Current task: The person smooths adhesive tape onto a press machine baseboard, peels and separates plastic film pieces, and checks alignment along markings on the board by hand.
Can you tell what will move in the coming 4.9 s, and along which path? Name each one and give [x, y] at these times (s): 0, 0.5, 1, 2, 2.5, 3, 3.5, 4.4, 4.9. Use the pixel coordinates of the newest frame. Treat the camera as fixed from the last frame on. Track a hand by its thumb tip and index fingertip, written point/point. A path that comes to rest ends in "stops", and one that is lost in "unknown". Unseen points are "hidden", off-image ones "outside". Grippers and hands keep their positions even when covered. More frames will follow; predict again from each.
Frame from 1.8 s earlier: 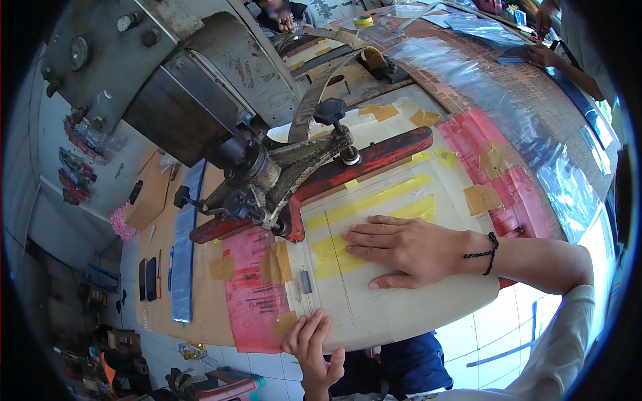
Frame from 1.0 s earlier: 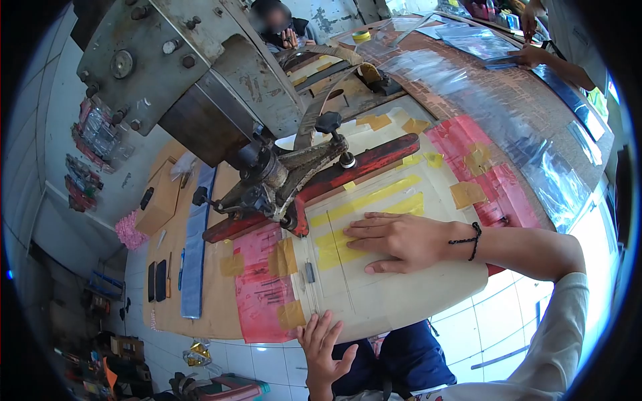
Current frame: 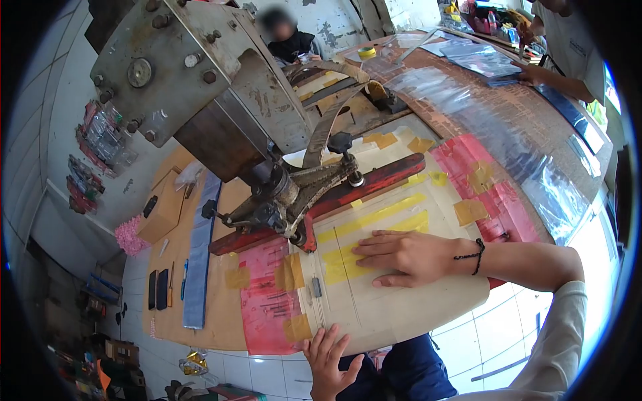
left hand: [362, 355]/[348, 336] [364, 355]/[348, 335] [364, 357]/[346, 335] [370, 354]/[350, 333] [374, 354]/[353, 333] [377, 357]/[354, 336] [376, 362]/[348, 332] [390, 360]/[386, 349] [383, 255]/[380, 227]
right hand: [380, 285]/[363, 262] [381, 284]/[365, 264] [383, 283]/[368, 265] [386, 285]/[371, 267] [383, 282]/[371, 267] [372, 274]/[354, 249] [371, 273]/[359, 248] [384, 300]/[402, 283] [399, 330]/[420, 305]

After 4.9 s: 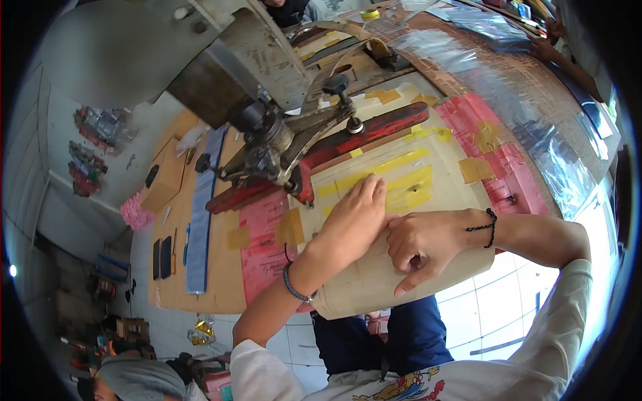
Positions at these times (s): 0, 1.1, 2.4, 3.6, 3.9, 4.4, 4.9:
long clear plastic film sheet: hidden [372, 190] outside outside outside outside [366, 1]
left hand: [385, 210]/[382, 180] [361, 172]/[356, 185] outside/[327, 6] [346, 13]/[353, 23] [344, 14]/[356, 26] [361, 13]/[366, 27] [365, 12]/[372, 16]
right hand: [401, 290]/[424, 264] [388, 210]/[384, 210] outside outside outside outside outside/[388, 0]

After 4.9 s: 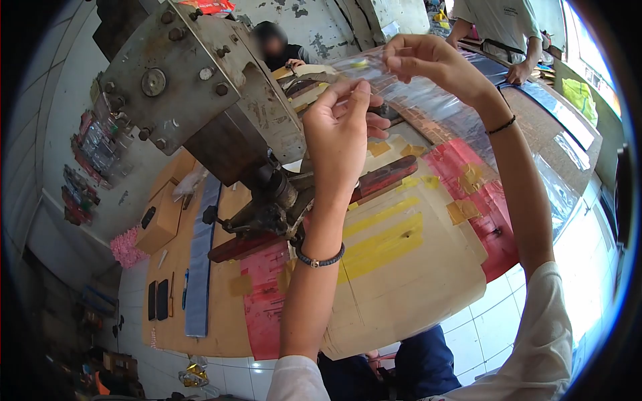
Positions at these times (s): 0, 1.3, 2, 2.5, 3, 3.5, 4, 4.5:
long clear plastic film sheet: [365, 70] [371, 82] [389, 60] [400, 142] [374, 186] [278, 282] [343, 395] [480, 278]
left hand: [365, 84]/[370, 84] [370, 89]/[377, 103] [376, 90]/[373, 99] [320, 72]/[345, 69] [292, 60]/[302, 83] [83, 162]/[99, 164] unknown
right hand: [389, 64]/[384, 68] [397, 70]/[391, 69] [419, 36]/[418, 41] [368, 62]/[361, 29] [355, 169]/[323, 120] outside [514, 317]/[515, 313] [550, 322]/[548, 327]

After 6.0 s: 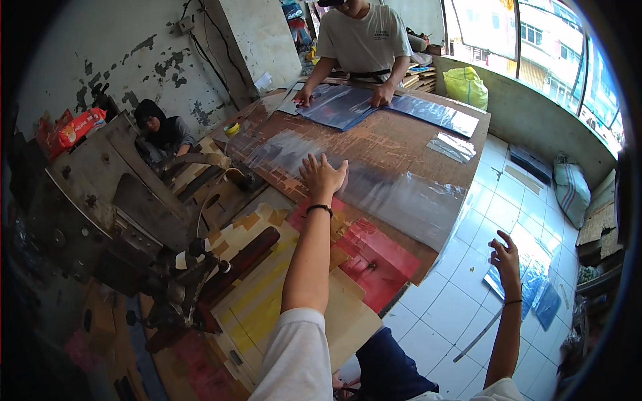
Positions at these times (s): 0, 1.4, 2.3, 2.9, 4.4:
left hand: [345, 163]/[320, 154] [352, 135]/[347, 144] outside outside outside
right hand: [495, 242]/[497, 232] [353, 343]/[367, 317] [332, 368]/[341, 345] outside/[279, 382] [288, 393]/[287, 385]

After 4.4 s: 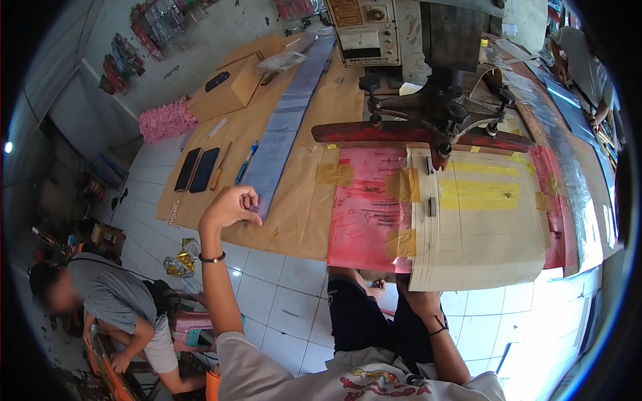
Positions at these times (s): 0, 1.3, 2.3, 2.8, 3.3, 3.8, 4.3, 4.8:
left hand: [261, 224]/[254, 207] [260, 215]/[247, 211] [260, 217]/[262, 217] [263, 223]/[261, 219] [263, 229]/[260, 215] stops
right hand: [402, 280]/[408, 271] [389, 286]/[403, 268] [394, 289]/[410, 270] stops

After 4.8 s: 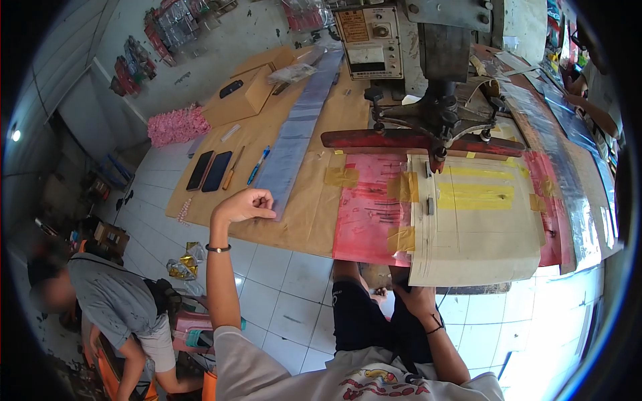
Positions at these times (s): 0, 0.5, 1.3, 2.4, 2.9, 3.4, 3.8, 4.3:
long clear plastic film sheet: hidden [282, 157] [276, 126] hidden [327, 313] [361, 323] [353, 207] [372, 211]
left hand: [274, 218]/[267, 210] [261, 193]/[262, 188] [260, 141]/[246, 152] [324, 378]/[322, 375] [332, 315]/[328, 322] [360, 319]/[358, 316] [340, 122]/[345, 114] [369, 135]/[375, 127]
right hand: [396, 286]/[409, 269] [393, 285]/[409, 266] [390, 286]/[408, 268] [401, 282]/[409, 269] [369, 308]/[371, 276] [366, 324]/[362, 321] [363, 319]/[364, 318] [358, 321]/[362, 321]

